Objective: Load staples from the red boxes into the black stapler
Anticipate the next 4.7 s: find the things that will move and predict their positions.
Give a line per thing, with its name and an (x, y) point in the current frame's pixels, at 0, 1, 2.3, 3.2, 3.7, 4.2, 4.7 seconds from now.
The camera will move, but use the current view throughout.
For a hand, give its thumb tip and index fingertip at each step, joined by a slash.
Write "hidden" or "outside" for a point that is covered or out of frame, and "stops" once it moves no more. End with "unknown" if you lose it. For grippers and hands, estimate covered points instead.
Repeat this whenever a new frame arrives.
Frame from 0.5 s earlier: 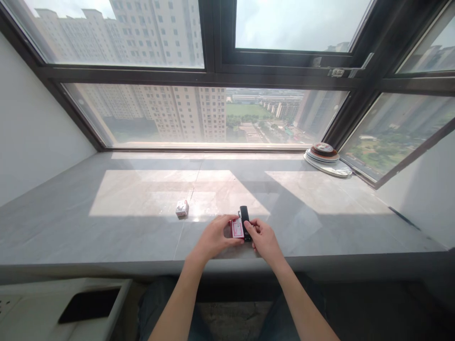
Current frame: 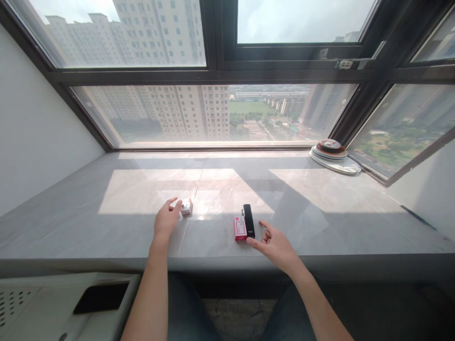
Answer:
black stapler: (248, 221) (282, 207) (309, 202) stops
red staple box: (240, 226) (278, 213) (302, 206) stops
white plug adapter: (186, 207) (270, 197) (294, 196) stops
left hand: (183, 202)/(180, 200) (274, 198)/(268, 197) (223, 223)/(222, 211) (223, 224)/(223, 210) (224, 225)/(223, 211) stops
right hand: (251, 239)/(260, 221) (281, 225)/(281, 219) (245, 226)/(245, 210) stops

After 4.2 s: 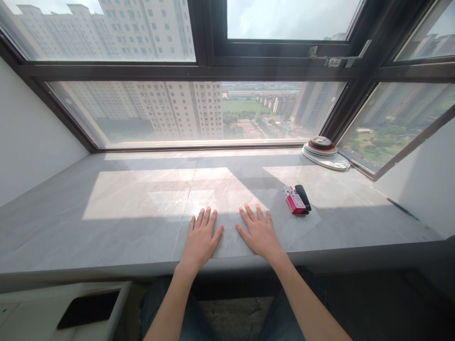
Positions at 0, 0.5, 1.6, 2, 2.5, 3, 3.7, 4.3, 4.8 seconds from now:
black stapler: (303, 198) (303, 198) (256, 207) (239, 211) (250, 216) (250, 217) (245, 217) (233, 217) (244, 215)
red staple box: hidden hidden hidden hidden (213, 221) (213, 221) (231, 234) stops
red staple box: (296, 203) (296, 203) (247, 212) (219, 214) (186, 209) (174, 229) (171, 231) stops
white plug adapter: (288, 192) (288, 192) (245, 198) (216, 203) (209, 199) stops
left hand: (221, 228)/(219, 212) (220, 228)/(219, 212) (219, 225)/(217, 210) (227, 215)/(209, 201) (191, 209)/(183, 202) (184, 228)/(180, 221) (235, 243)/(234, 223) (227, 240)/(226, 224) (227, 241)/(226, 231)

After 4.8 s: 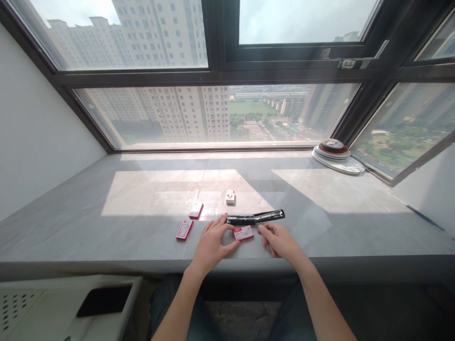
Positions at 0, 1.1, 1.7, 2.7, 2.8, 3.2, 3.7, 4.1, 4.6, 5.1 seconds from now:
black stapler: (255, 218) (255, 218) (255, 218) (243, 216) (243, 217) (241, 218) (242, 217) (249, 217) (226, 221) (192, 217)
red staple box: (243, 233) (235, 234) (241, 235) (248, 231) (248, 231) (248, 236) (192, 225) (190, 226) (186, 226) (183, 227)
red staple box: (196, 209) (196, 209) (196, 209) (196, 209) (196, 209) (196, 209) (196, 210) (191, 210) (185, 210) (179, 210)
white plug adapter: (230, 197) (230, 197) (230, 197) (230, 197) (230, 197) (230, 197) (230, 197) (230, 197) (215, 211) (182, 209)
left hand: (237, 242)/(236, 232) (234, 241)/(235, 230) (230, 239)/(229, 231) (239, 229)/(237, 229) (239, 229)/(237, 231) (250, 239)/(249, 236) (201, 225)/(197, 225) (228, 211)/(223, 195) (219, 222)/(222, 212) (175, 219)/(181, 209)
right hand: (261, 226)/(261, 235) (230, 218)/(230, 219) (251, 234)/(252, 236) (243, 215)/(246, 210) (239, 217)/(241, 213) (242, 219)/(241, 215) (243, 218)/(244, 214) (244, 211)/(248, 217) (228, 217)/(224, 215) (202, 211)/(205, 203)

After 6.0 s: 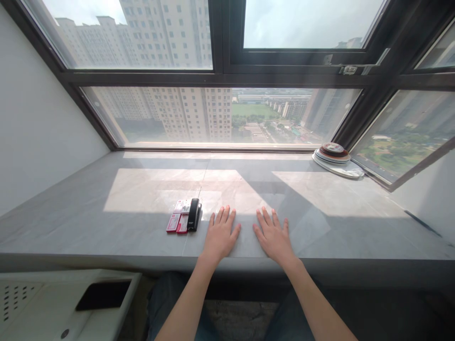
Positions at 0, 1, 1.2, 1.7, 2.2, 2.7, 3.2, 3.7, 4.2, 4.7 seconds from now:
black stapler: (194, 215) (194, 215) (194, 215) (194, 215) (194, 215) (194, 215) (194, 215) (239, 211) (245, 209) (251, 210)

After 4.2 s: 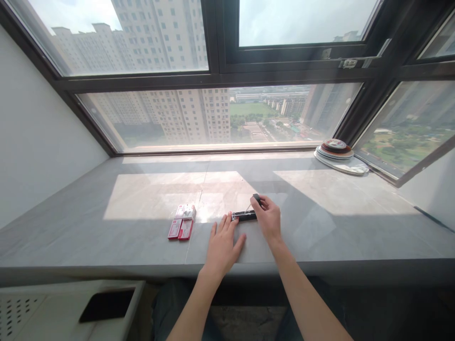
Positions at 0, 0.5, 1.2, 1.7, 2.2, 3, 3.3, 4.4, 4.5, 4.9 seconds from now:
black stapler: (248, 212) (254, 213) (254, 213) (254, 213) (254, 213) (254, 213) (254, 213) (257, 218) stops
red staple box: (186, 229) (187, 223) (248, 232) (246, 236) (245, 236) (253, 235) stops
left hand: (242, 235)/(241, 220) (202, 236)/(193, 219) (250, 241)/(250, 227) (242, 243)/(242, 229) (240, 243)/(241, 227) (239, 237)/(237, 225) (243, 232)/(243, 231) (238, 230)/(237, 222) stops
right hand: (253, 202)/(253, 201) (284, 223)/(281, 216) (255, 229)/(259, 235) (254, 234)/(260, 241) (252, 231)/(253, 233) (268, 237)/(267, 228) (262, 241)/(260, 230) (244, 225)/(241, 218) (247, 221)/(249, 221) (266, 223)/(268, 229)

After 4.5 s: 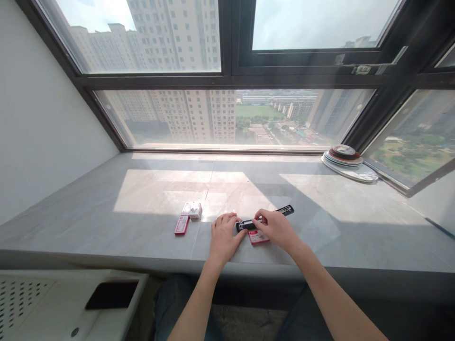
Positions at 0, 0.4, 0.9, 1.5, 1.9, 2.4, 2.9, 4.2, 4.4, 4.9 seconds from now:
black stapler: (263, 219) (265, 220) (253, 221) (263, 215) (261, 224) stops
red staple box: (186, 208) (186, 208) (186, 208) (186, 208) (186, 208) (186, 208) (186, 208) (242, 231) (250, 231) (249, 231)
red staple box: (182, 224) (182, 224) (182, 224) (182, 224) (182, 224) (182, 224) (228, 235) (251, 232) hidden hidden
left hand: (245, 230)/(243, 222) (245, 229)/(243, 222) (245, 230)/(243, 222) (253, 248)/(275, 236) (244, 243)/(247, 216) (189, 223)/(176, 216) (232, 245)/(230, 227) (243, 242)/(243, 222) (258, 245)/(256, 221) (196, 204)/(196, 204)
right hand: (253, 221)/(255, 221) (273, 224)/(274, 231) (255, 220)/(257, 216) (263, 215)/(265, 213) (265, 225)/(260, 220) unknown

